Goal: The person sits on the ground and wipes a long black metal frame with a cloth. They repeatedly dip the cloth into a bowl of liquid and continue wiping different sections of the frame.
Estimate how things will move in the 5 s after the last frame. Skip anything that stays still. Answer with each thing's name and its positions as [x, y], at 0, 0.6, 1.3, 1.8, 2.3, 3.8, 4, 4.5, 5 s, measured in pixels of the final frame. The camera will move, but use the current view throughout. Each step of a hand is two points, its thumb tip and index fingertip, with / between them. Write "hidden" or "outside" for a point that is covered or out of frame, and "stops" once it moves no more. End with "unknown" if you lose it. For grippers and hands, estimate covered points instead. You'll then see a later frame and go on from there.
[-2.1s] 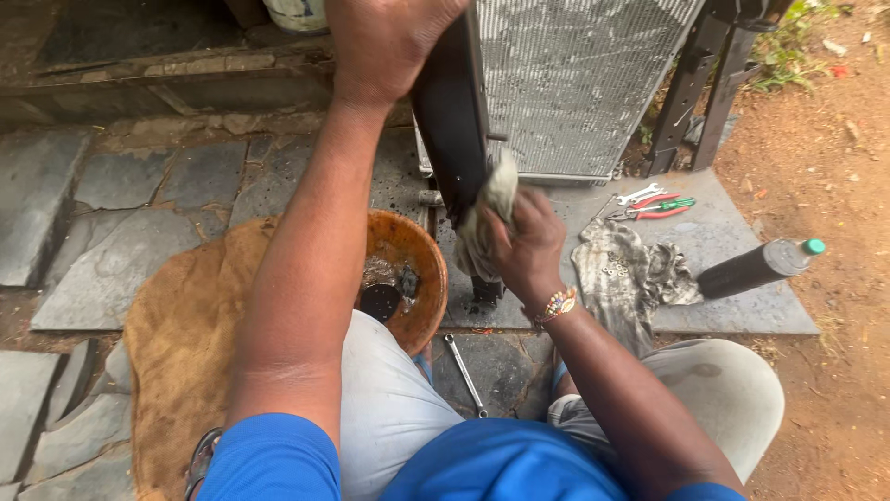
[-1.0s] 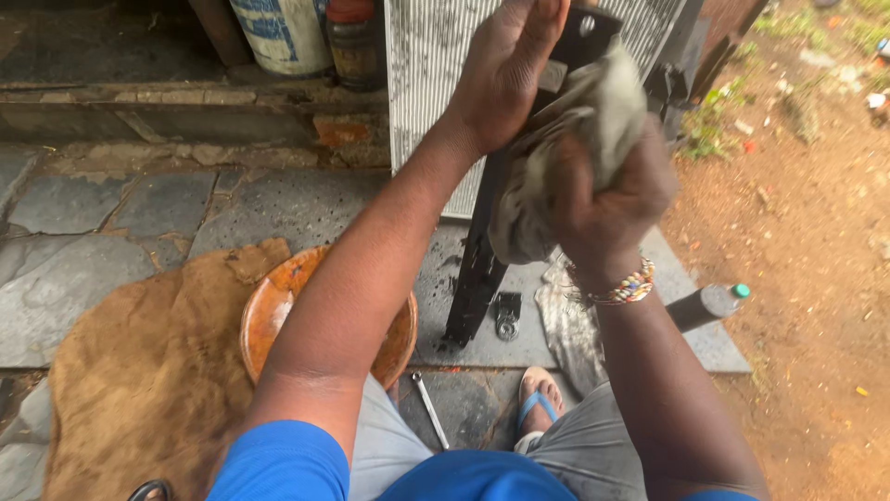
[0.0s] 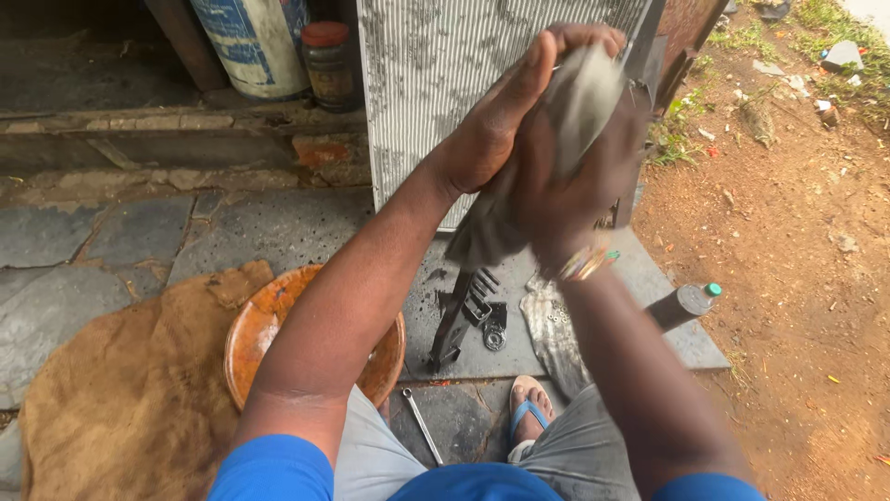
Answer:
long black metal frame: [476, 271] [509, 193] [499, 178] [478, 188] [460, 197] [448, 199] [457, 192] [448, 191] [451, 200]
grey-green wiping cloth: [556, 139] [469, 269] [470, 261] [516, 192] [474, 261] [453, 298] [459, 276] [458, 286] [469, 274]
left hand: [531, 55]/[600, 55] [553, 57]/[610, 52] [523, 73]/[577, 74] unknown
right hand: [539, 132]/[587, 107] [449, 251]/[450, 246] [468, 220]/[478, 210] [528, 175]/[533, 165] [510, 238]/[505, 219] [470, 255]/[472, 252] [470, 247]/[473, 242] [465, 270]/[477, 284] [479, 252]/[481, 239]

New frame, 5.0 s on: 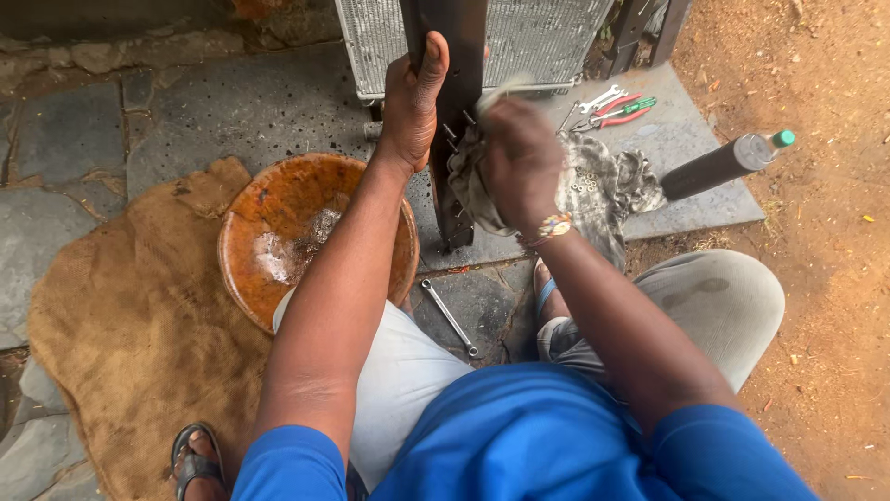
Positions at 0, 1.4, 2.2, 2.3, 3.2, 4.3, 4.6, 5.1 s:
long black metal frame: [458, 70] [446, 45] [453, 49] [448, 54] [464, 28] [480, 53] [480, 61] [471, 58]
grey-green wiping cloth: [480, 167] [463, 178] [483, 178] [482, 156] [481, 157] [472, 226] [475, 239] [469, 187]
left hand: [429, 52]/[469, 55] [435, 48]/[437, 88] [481, 74]/[463, 33] [477, 73]/[461, 34] [486, 80]/[476, 43] [492, 85]/[485, 106] [499, 88]/[481, 115] [481, 86]/[465, 113]
right hand: [493, 137]/[494, 120] [477, 181]/[478, 185] [471, 188]/[478, 167] [471, 196]/[476, 168] [465, 190]/[482, 171] [476, 191]/[481, 188] [461, 203]/[477, 205] [473, 196]/[479, 173]

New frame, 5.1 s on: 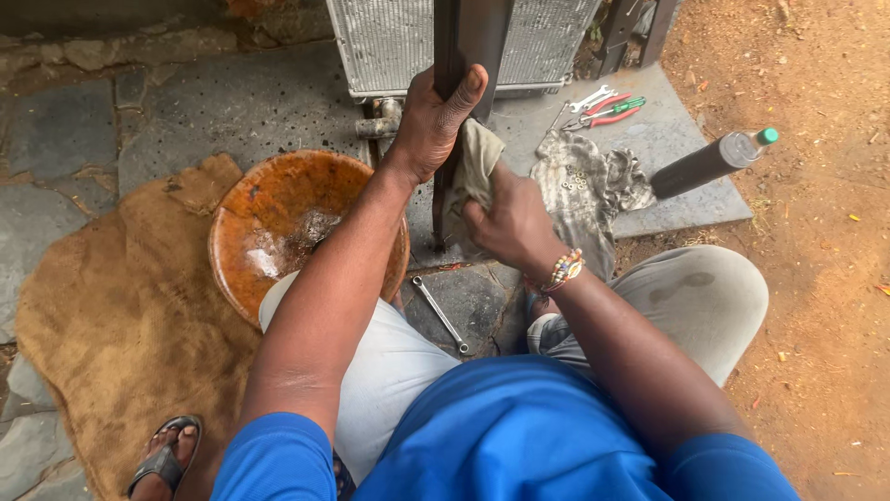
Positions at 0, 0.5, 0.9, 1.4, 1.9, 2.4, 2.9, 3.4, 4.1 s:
long black metal frame: [469, 50] [476, 62] [502, 76] [442, 63] [432, 55] [426, 62] [422, 126] [416, 116] [331, 112]
grey-green wiping cloth: [469, 181] [474, 206] [534, 189] [470, 167] [461, 180] [467, 215] [477, 185] [416, 188] [405, 200]
left hand: [479, 79]/[464, 106] [489, 106]/[476, 122] [507, 118]/[498, 129] [459, 85]/[455, 98] [456, 76]/[453, 54] [446, 73]/[444, 66] [427, 58]/[426, 54] [410, 54]/[369, 21] [313, 43]/[233, 35]
right hand: [472, 190]/[479, 166] [487, 179]/[486, 174] [558, 167]/[546, 165] [447, 195]/[468, 175] [438, 201]/[455, 188] [470, 202]/[477, 193] [480, 166]/[487, 154] [418, 191]/[423, 181] [398, 189]/[402, 186]

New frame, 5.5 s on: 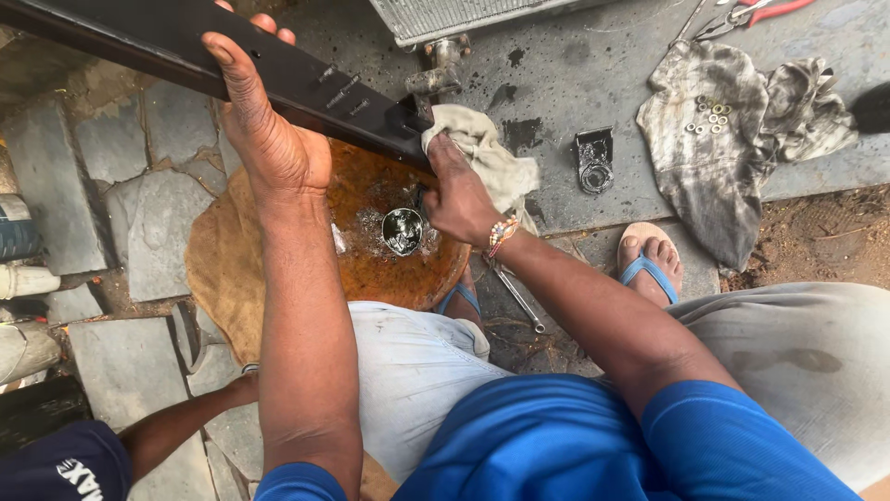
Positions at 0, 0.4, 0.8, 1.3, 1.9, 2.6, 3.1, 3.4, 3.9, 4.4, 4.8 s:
long black metal frame: [285, 81] [292, 80] [303, 92] [298, 90] [312, 93] [321, 89] [325, 79] [332, 83] [336, 88] stops
grey-green wiping cloth: [484, 156] [487, 152] [497, 198] [507, 199] [499, 201] [495, 196] [508, 180] [505, 190] [506, 190] [504, 191] [514, 180]
left hand: [221, 63]/[230, 13] [217, 68]/[230, 14] [228, 70]/[246, 23] [221, 66]/[267, 38] [252, 74]/[299, 49] [268, 72]/[309, 52] [258, 68]/[307, 35] [269, 61]/[319, 46] [272, 69]/[322, 53] [284, 74]/[327, 51] [262, 74]/[314, 43]
right hand: [446, 200]/[448, 141] [459, 201]/[457, 147] [465, 171]/[472, 170] [461, 174]/[460, 168] [454, 169]/[455, 167] [478, 154]/[479, 153] [486, 183]/[487, 169] [480, 190]/[477, 187] [480, 184]/[478, 180] [497, 177]/[497, 172] [476, 163]/[480, 149]

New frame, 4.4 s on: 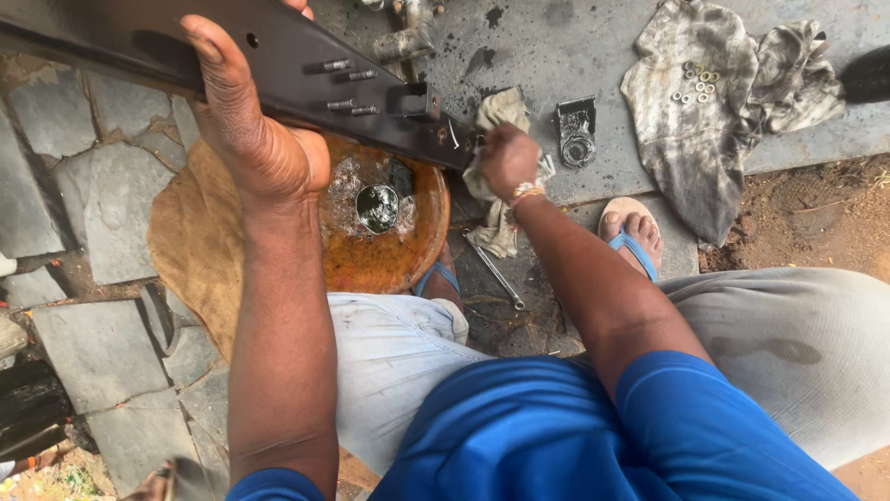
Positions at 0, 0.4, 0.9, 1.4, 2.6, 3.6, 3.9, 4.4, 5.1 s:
long black metal frame: [286, 67] [282, 69] [278, 72] [284, 73] [267, 69] [279, 63] [271, 61] [263, 87] [276, 92]
grey-green wiping cloth: [501, 160] [512, 148] [500, 149] [509, 162] [528, 222] [500, 179] [476, 151] [468, 147] [495, 147]
left hand: [202, 54]/[263, 16] [174, 55]/[245, 6] [174, 57]/[255, 17] [170, 63]/[247, 14] [174, 55]/outside [178, 23]/outside outside [164, 5]/[146, 39] [204, 15]/[156, 43]
right hand: [493, 144]/[493, 139] [469, 130]/[473, 114] [488, 159]/[507, 143] [485, 180]/[504, 157] [523, 203]/[544, 196] [496, 177]/[493, 157] [463, 178]/[464, 153] [453, 173]/[461, 145] [464, 169]/[468, 137]

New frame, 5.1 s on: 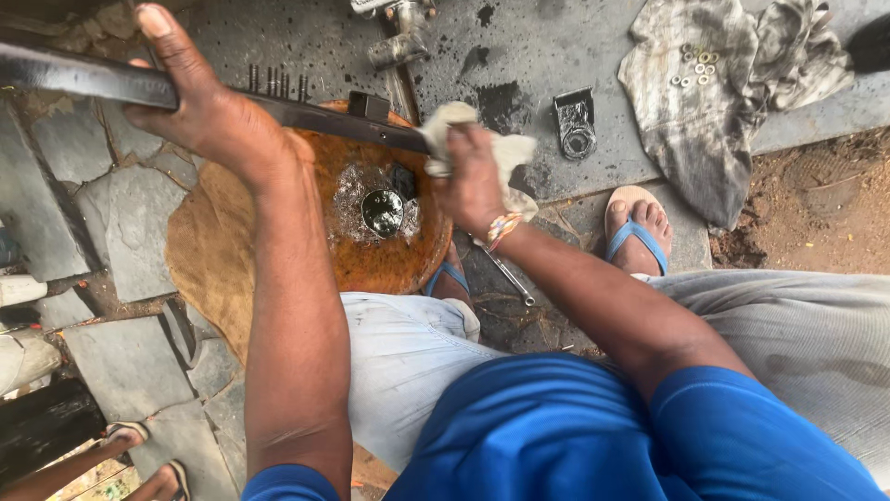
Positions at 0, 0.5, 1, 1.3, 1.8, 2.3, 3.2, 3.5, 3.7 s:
long black metal frame: [250, 106] [257, 107] [248, 99] [245, 103] [250, 85] [228, 100] [104, 140] [28, 112] outside
grey-green wiping cloth: [476, 146] [483, 167] [498, 176] [500, 171] [496, 173] [491, 161] outside [299, 207] [59, 40]
left hand: [170, 35]/[129, 65] [174, 38]/[148, 63] [155, 35]/[118, 59] [150, 33]/[109, 66] [101, 100]/[70, 49] [84, 122]/[94, 40] [63, 211]/[148, 63] outside/[141, 81] outside/[155, 98]
right hand: [447, 170]/[448, 138] [487, 174]/[482, 142] [524, 178]/[530, 167] [505, 172]/[505, 155] [512, 152]/[515, 132] [507, 138]/[505, 129] [108, 145]/outside [294, 274]/[264, 173] [220, 259]/[152, 114]

